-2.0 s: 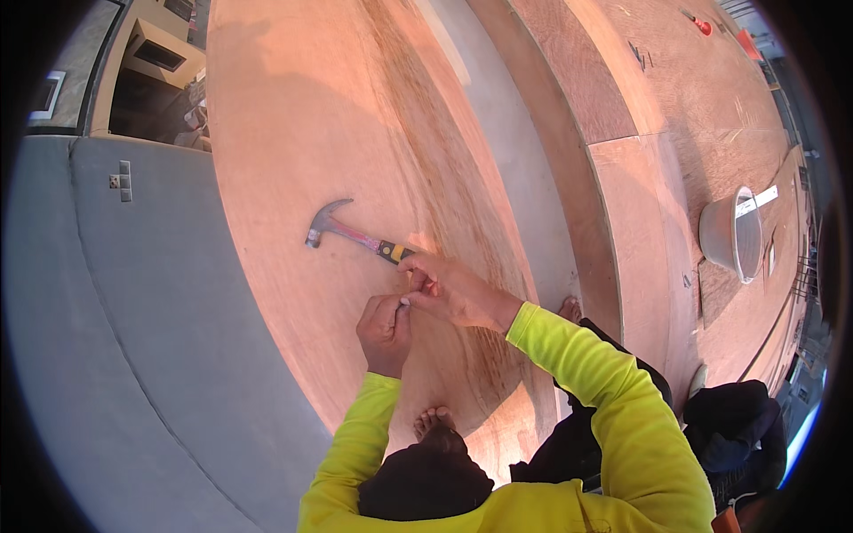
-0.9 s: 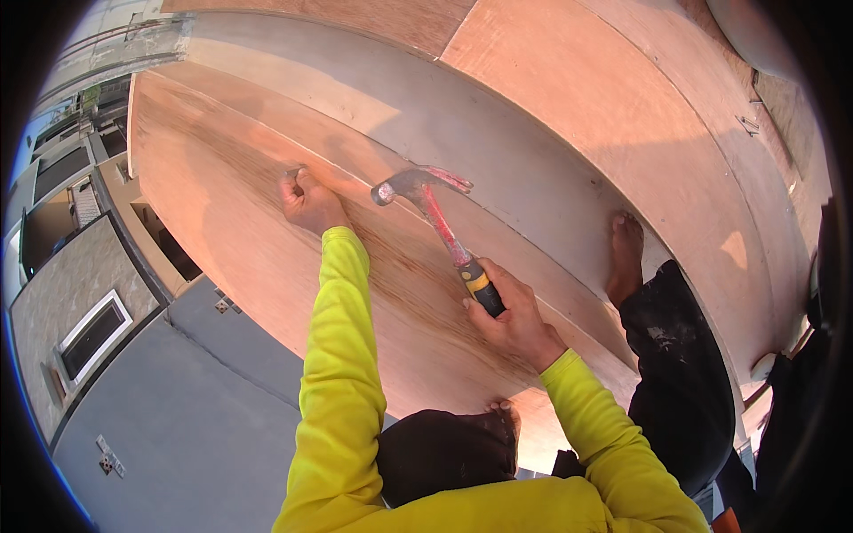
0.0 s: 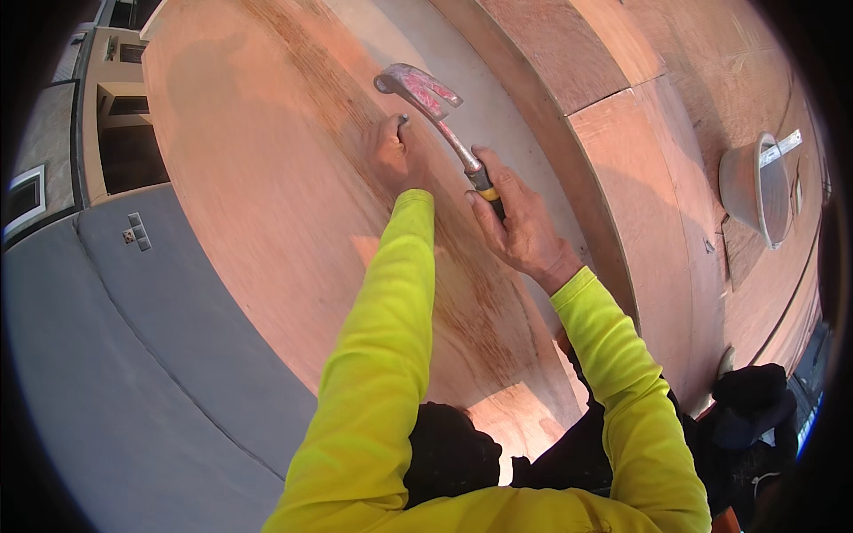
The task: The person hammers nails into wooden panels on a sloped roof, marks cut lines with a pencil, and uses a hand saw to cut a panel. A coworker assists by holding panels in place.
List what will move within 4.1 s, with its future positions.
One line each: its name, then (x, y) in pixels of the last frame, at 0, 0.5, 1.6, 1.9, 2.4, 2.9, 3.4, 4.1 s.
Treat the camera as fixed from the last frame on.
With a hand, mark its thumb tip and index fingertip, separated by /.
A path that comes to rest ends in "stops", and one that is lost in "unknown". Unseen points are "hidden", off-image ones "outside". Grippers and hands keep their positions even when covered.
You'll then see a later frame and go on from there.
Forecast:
claw hammer with red shaft and black-yellow grip: (465, 157) (461, 151) (525, 144) (505, 133) (455, 149) (490, 266) (489, 311) (489, 311)
left hand: (403, 126)/(404, 121) (406, 126)/(406, 118) (381, 142)/(368, 128) (375, 147)/(367, 128) (379, 143)/(351, 122) (364, 137)/(350, 119) (353, 141)/(347, 129) (363, 252)/(355, 232)
right hand: (473, 199)/(475, 148) (481, 189)/(481, 144) (477, 189)/(495, 141) (480, 176)/(495, 137) (479, 180)/(482, 158) (491, 299)/(492, 294) (707, 249)/(712, 235) (703, 244)/(706, 245)

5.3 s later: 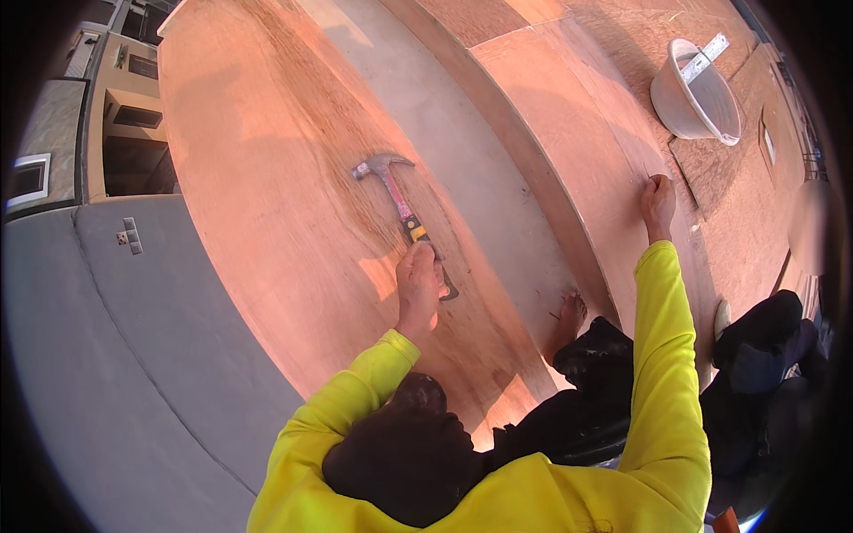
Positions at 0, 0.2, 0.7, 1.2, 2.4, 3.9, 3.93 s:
claw hammer with red shaft and black-yellow grip: (408, 220) (408, 220) (408, 220) (481, 231) (468, 200) (468, 189) (485, 187)
small bunch of nails: (650, 180) (524, 195) (377, 251) (387, 160) (400, 162) (361, 186) (362, 186)
left hand: (428, 246)/(435, 259) (446, 244)/(447, 244) (390, 244)/(386, 240) (396, 155)/(396, 151) (406, 158)/(405, 153) (365, 200)/(373, 191) (364, 197)/(372, 188)
right hand: (650, 175)/(649, 174) (537, 198)/(533, 193) (432, 247)/(439, 216) (478, 279)/(490, 251) (472, 241)/(482, 196) (468, 243)/(475, 200) (466, 238)/(475, 195)

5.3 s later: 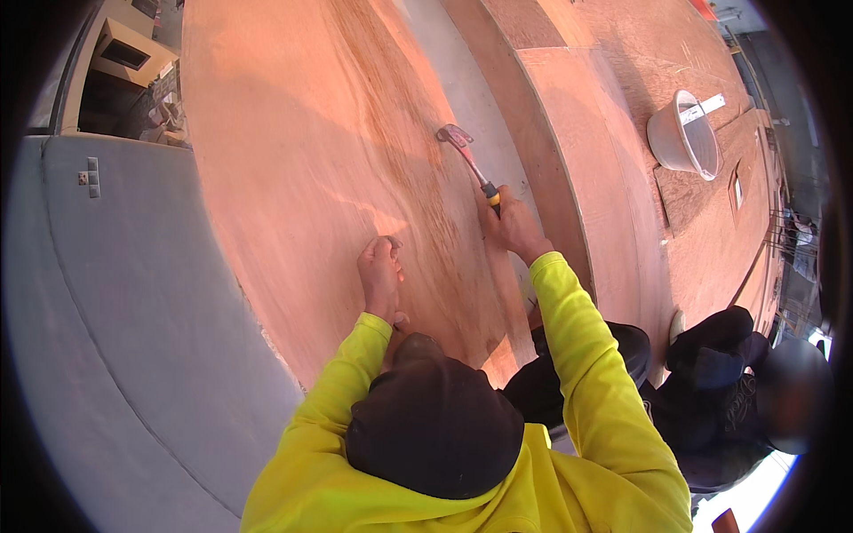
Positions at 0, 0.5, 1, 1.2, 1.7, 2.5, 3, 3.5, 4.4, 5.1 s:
claw hammer with red shaft and black-yellow grip: (481, 179) (386, 233) (322, 232) (309, 238) (296, 267) (299, 273) (287, 263) (299, 270) (276, 258) (339, 247)
small bunch of nails: hidden hidden (340, 297) (274, 291) (259, 272) (264, 273) (259, 298) (262, 290) (261, 293) (312, 289)
left hand: (385, 239)/(399, 245) (388, 279)/(392, 251) (338, 297)/(340, 292) (282, 286)/(278, 282) (259, 269)/(256, 265) (258, 268)/(256, 264) (261, 290)/(262, 288) (259, 284)/(260, 282) (263, 288)/(264, 285) (303, 291)/(314, 284)
right hand: (486, 202)/(497, 190) (389, 279)/(392, 264) (331, 284)/(332, 263) (319, 281)/(324, 264) (321, 291)/(316, 271) (323, 290)/(321, 270) (299, 298)/(296, 276) (317, 279)/(311, 265) (292, 290)/(289, 269) (360, 273)/(368, 257)

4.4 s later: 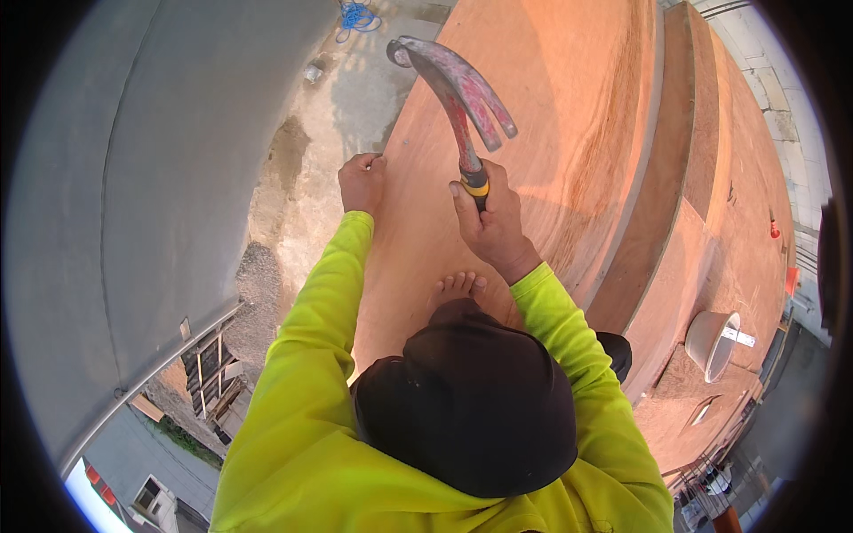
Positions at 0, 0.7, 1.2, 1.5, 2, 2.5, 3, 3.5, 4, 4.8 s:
claw hammer with red shaft and black-yellow grip: (468, 155) (493, 195) (569, 289) (550, 310) (554, 307) (548, 294) (542, 304) (552, 313) (519, 297) (534, 286)
small bunch of nails: (373, 160) (429, 200) (547, 246) (582, 259) (581, 229) (628, 223) (627, 280) (589, 273) (564, 290) (565, 284)
left hand: (381, 158)/(381, 156) (422, 195)/(432, 198) (547, 251)/(549, 248) (581, 254)/(584, 257) (581, 233)/(579, 233) (623, 232)/(620, 227) (628, 281)/(624, 280) (587, 270)/(585, 274) (561, 289)/(559, 294) (558, 288)/(558, 293)
right hand: (453, 188)/(466, 171) (490, 228)/(500, 222) (547, 293)/(551, 297) (535, 304)/(539, 310) (538, 304)/(539, 311) (535, 292)/(534, 299) (535, 304)/(534, 309) (546, 302)/(540, 308) (526, 275)/(520, 293) (534, 269)/(528, 285)

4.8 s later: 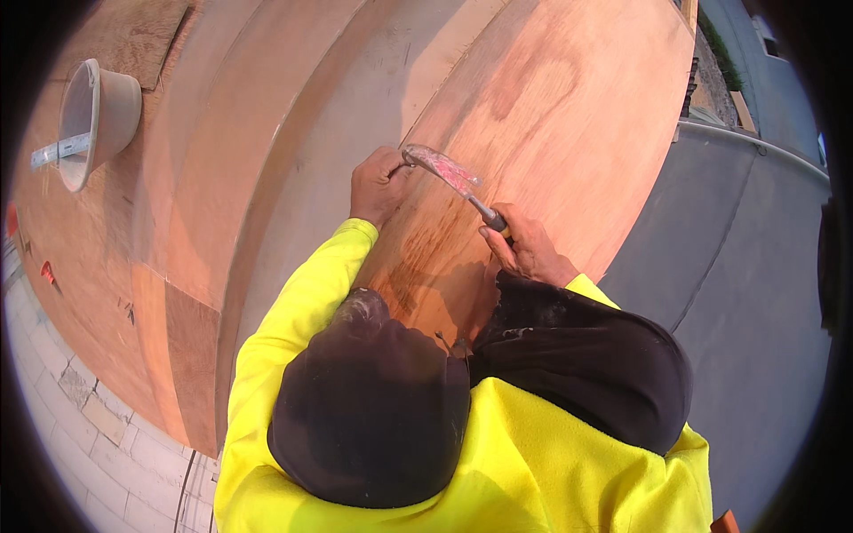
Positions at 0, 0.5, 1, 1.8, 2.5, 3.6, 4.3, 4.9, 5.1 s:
claw hammer with red shaft and black-yellow grip: (477, 204) (478, 197) (503, 185) (473, 183) (535, 150) (572, 81) (577, 90) (565, 67) (543, 80)
small bunch of nails: (397, 168) (367, 171) (359, 187) (347, 213) (443, 48) (478, 38) hidden hidden hidden
left hand: (407, 165)/(408, 158) (361, 179)/(367, 165) (347, 188)/(353, 174) (356, 213)/(354, 203) (439, 56)/(439, 49) (478, 41)/(479, 34) (471, 45)/(469, 37) (445, 65)/(444, 59) (444, 70)/(445, 62)
right hand: (482, 232)/(487, 210) (485, 222)/(489, 209) (491, 209)/(493, 191) (487, 201)/(492, 190) (521, 167)/(519, 165) (558, 100)/(572, 62) (553, 109)/(565, 74) (551, 99)/(563, 68) (545, 101)/(551, 73)

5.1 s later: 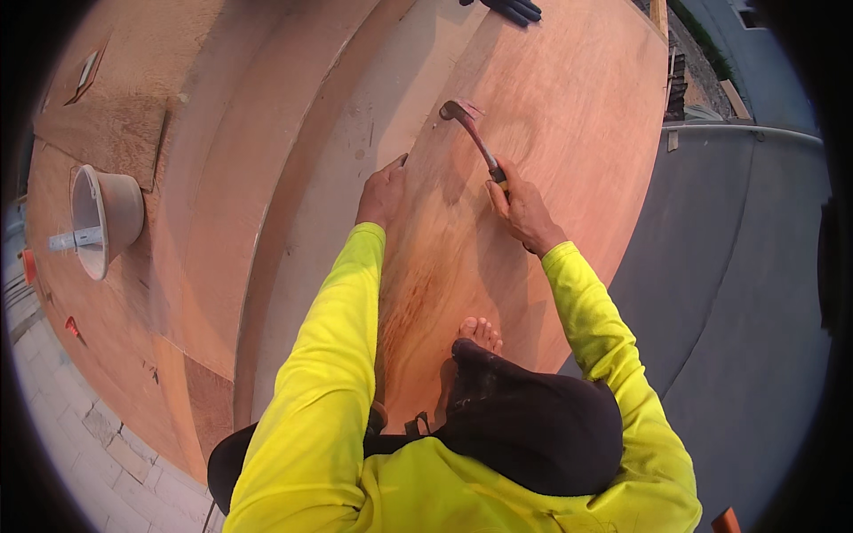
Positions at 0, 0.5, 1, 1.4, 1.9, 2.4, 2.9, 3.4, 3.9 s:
claw hammer with red shaft and black-yellow grip: (489, 160) (527, 146) (483, 149) (511, 145) (506, 162) (535, 177) (552, 199) (544, 198) (539, 194)
left hand: (399, 161)/(403, 149) (398, 182)/(401, 170) (390, 184)/(394, 173) (357, 210)/(355, 198) (209, 320)/(206, 315) (177, 383)/(164, 381) (162, 366)/(156, 361) (153, 365)/(152, 367) (160, 367)/(155, 367)
right hand: (494, 182)/(496, 151) (492, 173)/(504, 159) (494, 177)/(501, 166) (498, 177)/(508, 168) (505, 180)/(518, 188) (532, 200)/(545, 207) (544, 220)/(558, 228) (539, 222)/(553, 229) (527, 224)/(541, 229)

